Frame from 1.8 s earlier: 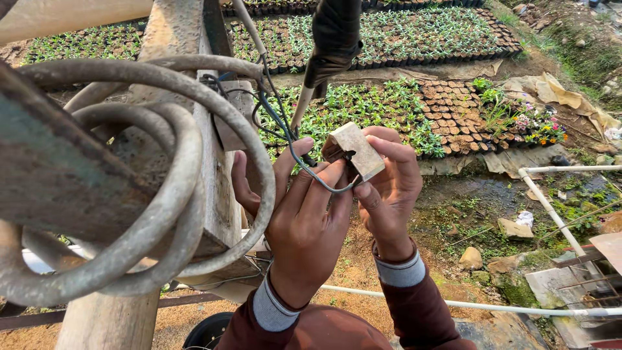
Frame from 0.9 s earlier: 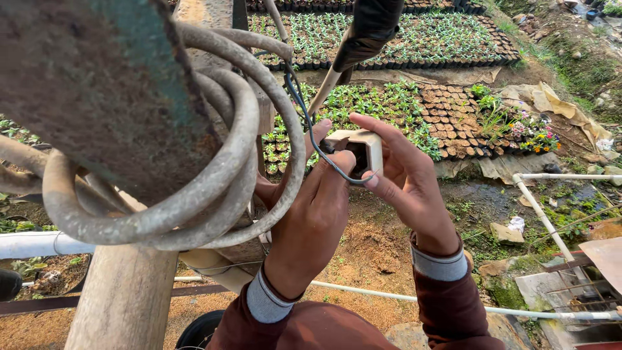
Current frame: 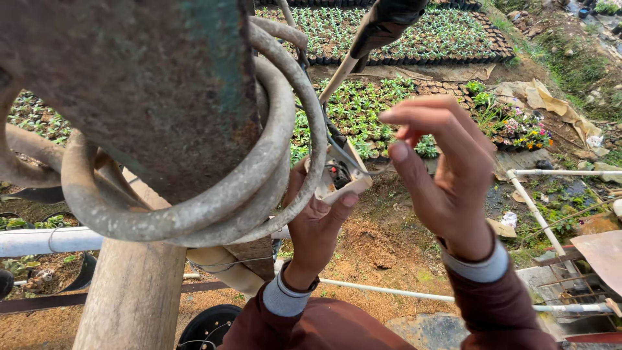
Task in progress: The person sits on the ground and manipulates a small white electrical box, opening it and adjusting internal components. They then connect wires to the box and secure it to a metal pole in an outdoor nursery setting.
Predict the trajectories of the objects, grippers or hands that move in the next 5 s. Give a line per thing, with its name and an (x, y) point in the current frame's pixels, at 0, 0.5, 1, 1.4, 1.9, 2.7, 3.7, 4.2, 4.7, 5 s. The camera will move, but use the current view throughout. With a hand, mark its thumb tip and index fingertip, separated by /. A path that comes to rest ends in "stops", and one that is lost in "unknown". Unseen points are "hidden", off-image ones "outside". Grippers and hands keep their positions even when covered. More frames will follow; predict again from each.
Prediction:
small white electrical box: (339, 172) (349, 173) (345, 178) (335, 180) (341, 174) (354, 175) (362, 170) (354, 170) stops
left hand: (354, 194)/(325, 153) (341, 199)/(337, 170) (327, 191)/(329, 153) (309, 173)/(337, 146) (347, 205)/(326, 157) (366, 191)/(344, 142) (378, 192)/(360, 131) (378, 192)/(350, 129) (375, 190)/(356, 129) (377, 191)/(359, 141)
right hand: (390, 132)/(387, 111) (445, 111)/(393, 127) (381, 158)/(356, 156) (362, 159)/(318, 154) (376, 156)/(344, 146) (385, 164)/(354, 151) (388, 161)/(367, 149) (379, 158)/(362, 145) (367, 177)/(356, 155) (371, 174)/(367, 161)

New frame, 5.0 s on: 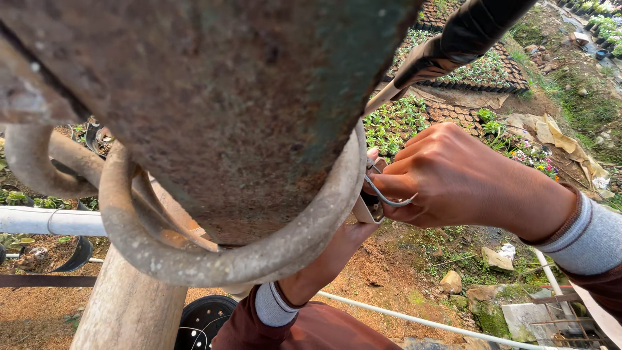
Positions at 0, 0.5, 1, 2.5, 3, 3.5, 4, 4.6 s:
small white electrical box: (369, 199) (373, 198) (372, 199) (379, 203) (366, 193) (360, 194) stops
left hand: (389, 219)/(376, 166) (392, 219)/(381, 163) (384, 223)/(370, 162) (383, 227)/(383, 156) (376, 215)/(355, 159) (373, 216)/(344, 160) (364, 215)/(343, 170) (370, 214)/(344, 173)
right hand: (386, 202)/(384, 190) (381, 201)/(389, 193) (391, 208)/(397, 197) (413, 190)/(388, 175) (401, 207)/(392, 179) (382, 206)/(382, 183) (394, 199)/(369, 182) (392, 199)/(371, 184)

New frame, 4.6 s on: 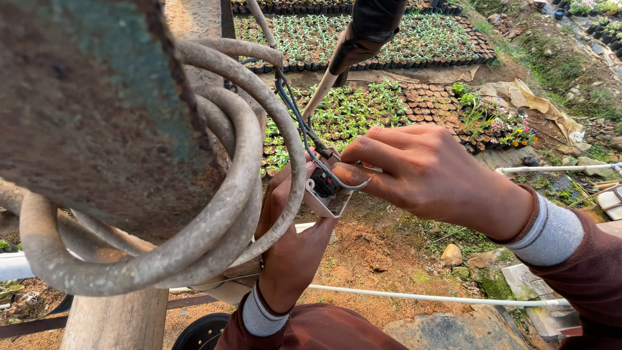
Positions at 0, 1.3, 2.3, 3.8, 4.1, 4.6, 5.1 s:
small white electrical box: (327, 187) (336, 188) (343, 187) stops
left hand: (343, 201)/(307, 164) (349, 214)/(331, 166) (352, 206)/(332, 161) (357, 200)/(339, 143) (363, 199)/(345, 146) (366, 202)/(343, 148) (359, 203)/(349, 147)
right hand: (358, 182)/(335, 171) (356, 201)/(340, 173) (367, 187)/(347, 168) (364, 195)/(350, 172) (365, 188)/(354, 173) (349, 189)/(348, 173) (360, 184)/(368, 174)

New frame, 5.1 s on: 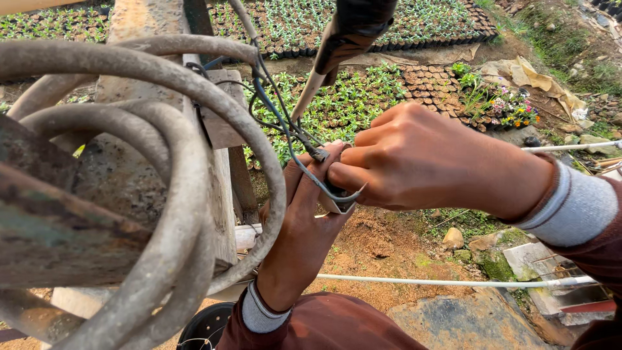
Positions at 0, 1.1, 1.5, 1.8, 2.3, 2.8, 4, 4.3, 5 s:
small white electrical box: (336, 187) (339, 179) (338, 183) (336, 186) (328, 184) (322, 182) (324, 185) (328, 185) (333, 188)
left hand: (354, 201)/(340, 143) (357, 203)/(336, 141) (356, 208)/(335, 144) (359, 199)/(326, 143) (364, 198)/(310, 158) (351, 202)/(303, 153) (350, 197)/(316, 151) (349, 201)/(314, 150) (354, 204)/(322, 158)
right hand: (354, 181)/(362, 171) (360, 187)/(357, 176) (362, 183)/(346, 170) (353, 182)/(346, 167) (359, 188)/(330, 169) (347, 187)/(339, 174) (350, 201)/(344, 174) (347, 192)/(339, 171) (353, 196)/(346, 174)

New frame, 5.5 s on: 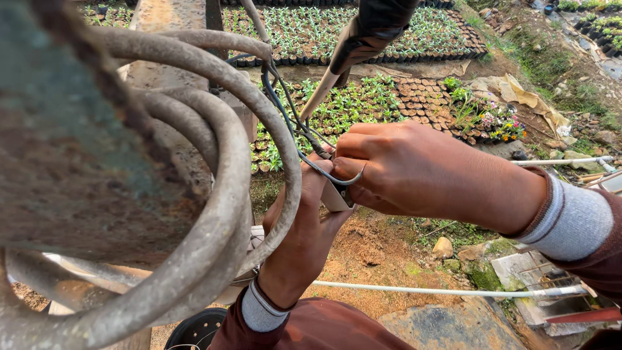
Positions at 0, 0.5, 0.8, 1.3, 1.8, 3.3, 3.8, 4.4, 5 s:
left hand: (356, 207)/(325, 161) (352, 210)/(328, 158) (348, 212)/(327, 156) (358, 205)/(323, 154) (368, 204)/(322, 157) (365, 212)/(301, 164) (367, 199)/(312, 158) (366, 204)/(309, 158) (365, 208)/(313, 168)
right hand: (348, 202)/(338, 176) (350, 200)/(349, 177) (349, 202)/(351, 178) (359, 182)/(344, 167) (372, 197)/(342, 171) (367, 187)/(358, 164) (374, 188)/(353, 169) (366, 181)/(343, 170) (367, 182)/(343, 161)

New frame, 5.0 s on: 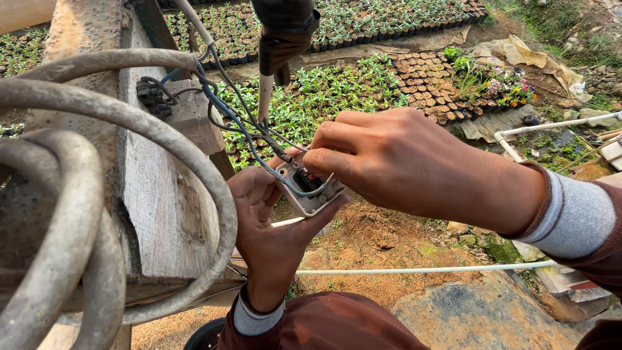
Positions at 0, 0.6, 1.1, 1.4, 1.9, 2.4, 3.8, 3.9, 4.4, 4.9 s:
left hand: (342, 203)/(282, 170) (332, 196)/(291, 172) (341, 200)/(272, 167) (343, 196)/(277, 158) (341, 196)/(278, 152) (345, 201)/(278, 160) (346, 197)/(284, 158) (346, 197)/(283, 158) (344, 197)/(280, 155) (345, 201)/(281, 160)
right hand: (337, 177)/(308, 160) (324, 170)/(311, 158) (340, 169)/(310, 154) (337, 173)/(329, 158) (332, 171)/(317, 156) (329, 172)/(312, 162) (322, 177)/(314, 161) (319, 174)/(318, 160) (340, 172)/(316, 161) (343, 167)/(315, 158)

